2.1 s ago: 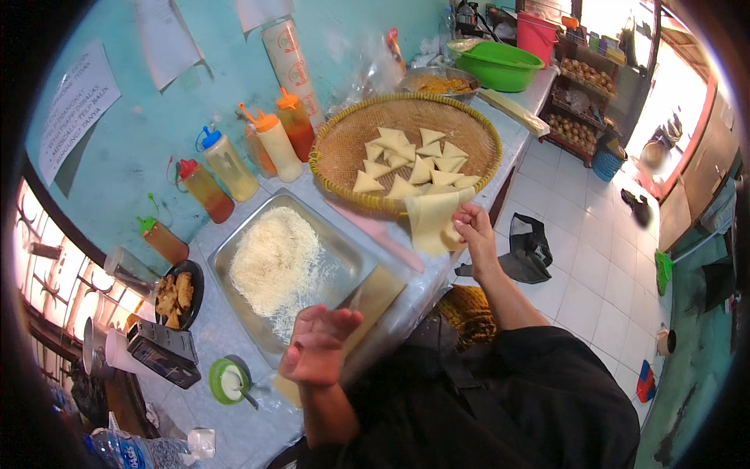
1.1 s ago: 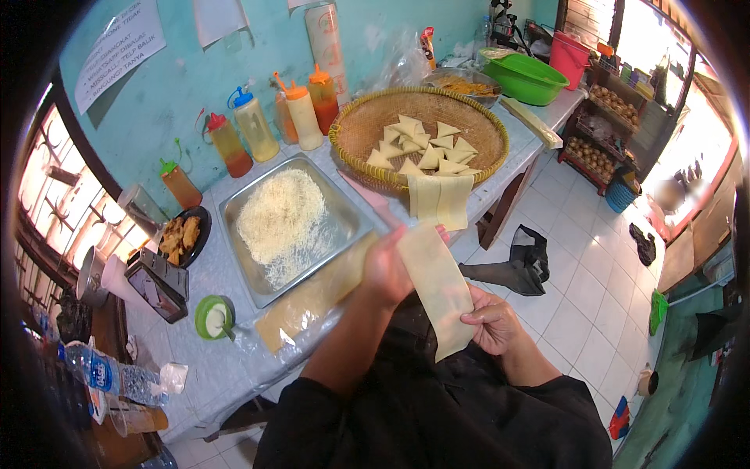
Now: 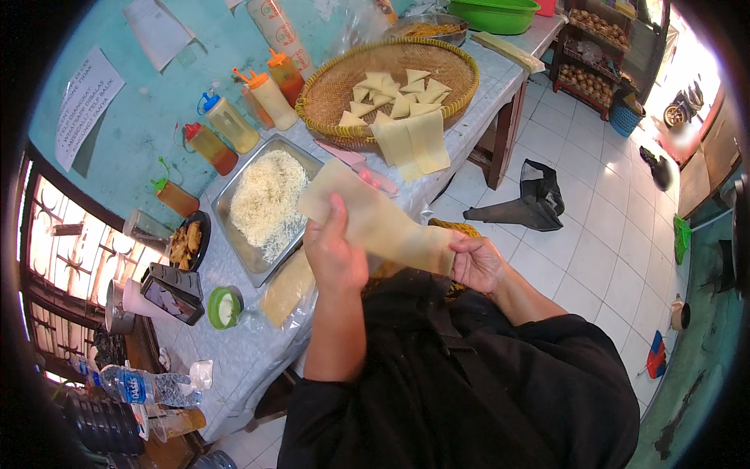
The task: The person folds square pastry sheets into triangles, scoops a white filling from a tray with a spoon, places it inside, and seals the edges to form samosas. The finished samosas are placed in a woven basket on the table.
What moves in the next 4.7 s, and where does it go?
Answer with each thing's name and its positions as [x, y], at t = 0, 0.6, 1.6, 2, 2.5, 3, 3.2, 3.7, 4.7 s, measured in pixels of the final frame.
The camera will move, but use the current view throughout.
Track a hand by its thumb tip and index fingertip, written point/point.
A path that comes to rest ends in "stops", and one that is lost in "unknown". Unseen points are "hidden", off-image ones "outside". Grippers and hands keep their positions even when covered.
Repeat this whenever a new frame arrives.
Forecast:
pale pastry sheet: [382, 225] [419, 242] [352, 248] [341, 250] [347, 254] [348, 261] [311, 235] [227, 196] [254, 197]
left hand: [336, 194]/[337, 173] [390, 244]/[399, 193] [305, 227]/[338, 199] [301, 229]/[330, 205] [295, 249]/[320, 210] [348, 279]/[361, 232] [311, 261]/[316, 216] [243, 200]/[219, 187] [268, 211]/[247, 191]
right hand: [453, 241]/[434, 232] [440, 224]/[421, 211] [376, 232]/[361, 230] [369, 272]/[356, 262] [370, 243]/[356, 198] [347, 236]/[299, 235] [299, 206]/[272, 199] [293, 230]/[280, 226] [315, 221]/[310, 231]

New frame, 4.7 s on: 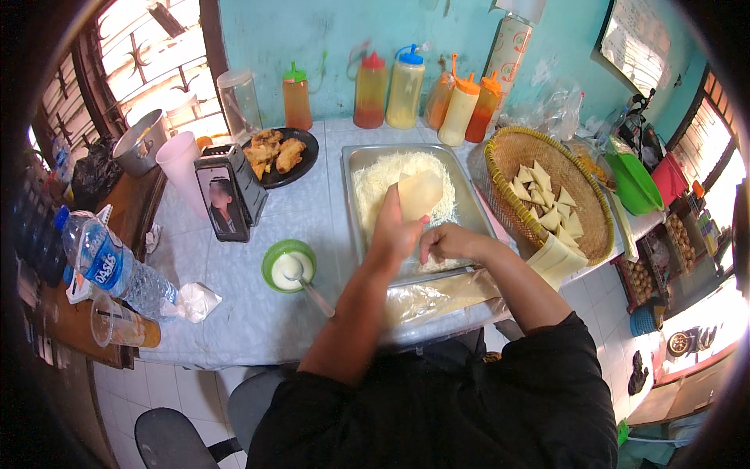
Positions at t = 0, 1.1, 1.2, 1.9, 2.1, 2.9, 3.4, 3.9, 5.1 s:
pale pastry sheet: [418, 195] [413, 210] [415, 211] [399, 185] [405, 190] [416, 207] [420, 209] [428, 204] [410, 209]
left hand: [422, 220]/[415, 182] [425, 225]/[424, 194] [425, 226]/[423, 196] [414, 206]/[401, 176] [416, 209]/[405, 174] [430, 223]/[425, 191] [431, 210]/[430, 204] [433, 201]/[439, 195] [410, 196]/[411, 185]
right hand: [435, 255]/[423, 259] [421, 198]/[421, 192] [422, 197]/[423, 191] [405, 272]/[392, 271] [420, 266]/[406, 268] [421, 197]/[418, 190] [440, 190]/[427, 178] [438, 188]/[425, 173] [423, 235]/[415, 238]

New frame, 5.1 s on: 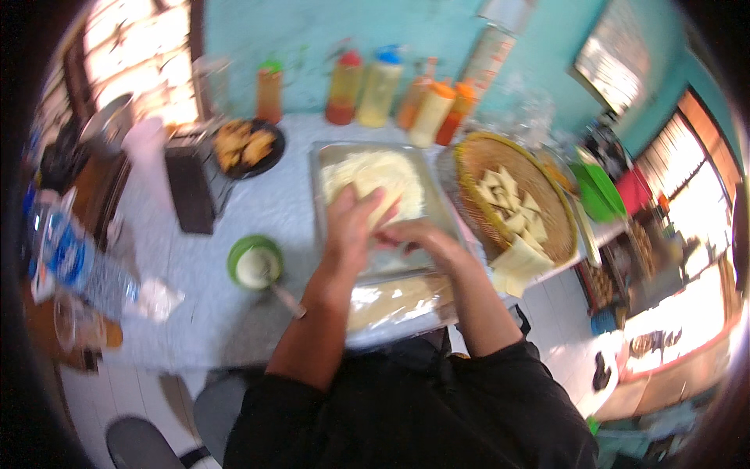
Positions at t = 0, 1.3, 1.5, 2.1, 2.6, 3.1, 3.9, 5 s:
pale pastry sheet: [377, 206] [411, 211] [419, 213] [418, 215] [415, 196] [402, 222] [374, 211] [399, 199]
left hand: [378, 194]/[378, 182] [385, 197]/[396, 192] [387, 198]/[399, 194] [372, 182]/[397, 193] [391, 193]/[399, 198] [401, 212]/[410, 215] [363, 192]/[368, 189] [389, 205]/[399, 185]
right hand: [390, 233]/[380, 236] [405, 220]/[403, 185] [407, 221]/[399, 196] [399, 238]/[392, 204] [423, 202]/[407, 200] [403, 228]/[388, 214] [415, 229]/[414, 213] [405, 215]/[411, 190]

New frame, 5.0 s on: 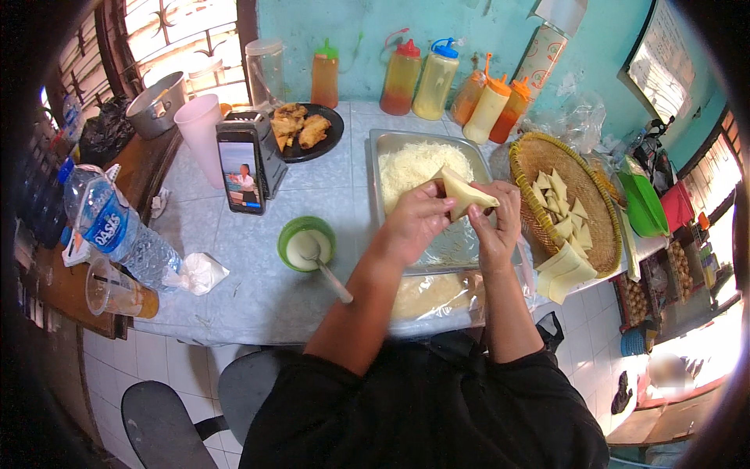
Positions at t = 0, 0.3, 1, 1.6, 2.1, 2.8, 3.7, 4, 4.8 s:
pale pastry sheet: [463, 195] [463, 192] [452, 186] [479, 199] [466, 218] [514, 254] [257, 211] [273, 219] [284, 226]
metal spoon: [328, 274] [328, 274] [328, 274] [328, 274] [328, 274] [328, 274] [328, 274] [335, 259] [346, 240]
left hand: [453, 200]/[464, 181] [465, 203]/[469, 187] [450, 196]/[449, 176] [462, 209]/[468, 191] [471, 226]/[476, 200] [485, 260]/[482, 230] [245, 214]/[248, 202] [259, 213]/[266, 203] [269, 222]/[277, 215]
right hand: [467, 211]/[476, 187] [466, 214]/[485, 180] [468, 229]/[488, 197] [504, 207]/[481, 190] [460, 236]/[470, 200] [510, 272]/[504, 245] [377, 316]/[363, 281] [339, 277]/[333, 265] [362, 245]/[356, 240]

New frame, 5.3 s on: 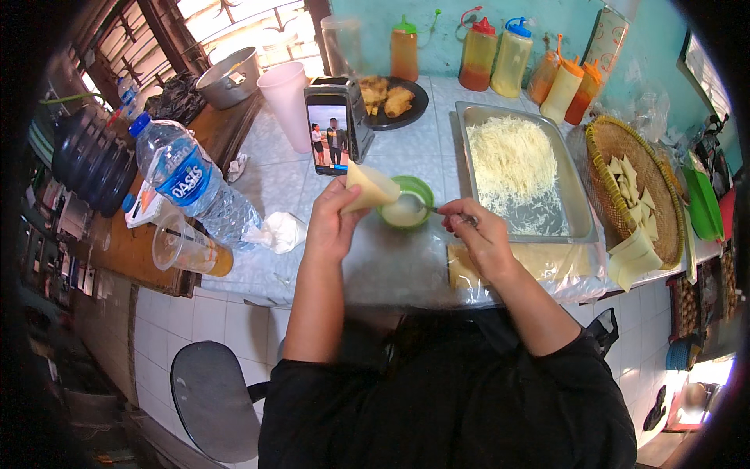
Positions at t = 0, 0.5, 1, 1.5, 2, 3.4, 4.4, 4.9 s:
pale pastry sheet: [369, 189] [368, 190] [374, 196] [364, 192] [370, 198] [601, 332] [614, 323] [626, 269]
metal spoon: [437, 210] [453, 196] [440, 199] [458, 193] [445, 192] [432, 220] stops
left hand: [354, 185]/[360, 174] [357, 185]/[363, 174] [366, 192]/[377, 180] [352, 189]/[362, 171] [353, 195]/[369, 177] [590, 341]/[602, 301] [605, 325]/[603, 318] [586, 304]/[586, 282]
right hand: [453, 219]/[444, 212] [479, 214]/[470, 206] [479, 205]/[467, 198] [500, 206]/[491, 199] [491, 200]/[481, 195] [593, 355]/[603, 305] [609, 337]/[609, 315] [640, 269]/[640, 236]

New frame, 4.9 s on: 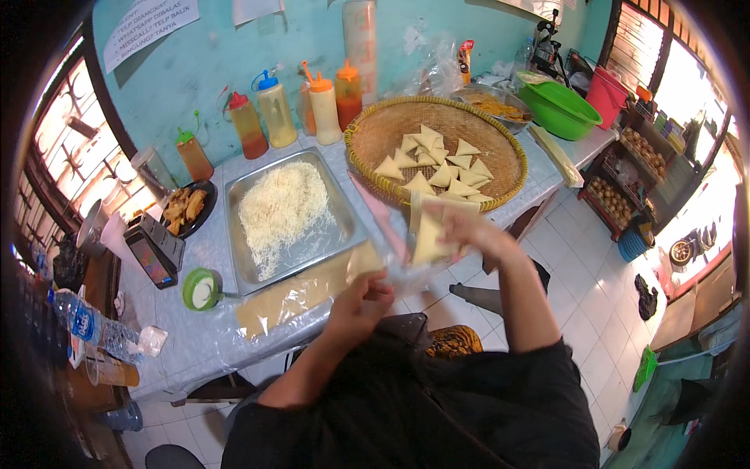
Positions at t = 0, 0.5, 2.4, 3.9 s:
pale pastry sheet: [462, 215] [458, 227] hidden [440, 300]
left hand: [390, 299]/[385, 278] [368, 288]/[372, 269] [458, 315]/[469, 283] [411, 293]/[440, 279]
right hand: [443, 231]/[437, 197] [476, 235]/[481, 222] [462, 319]/[462, 309] [463, 292]/[457, 273]

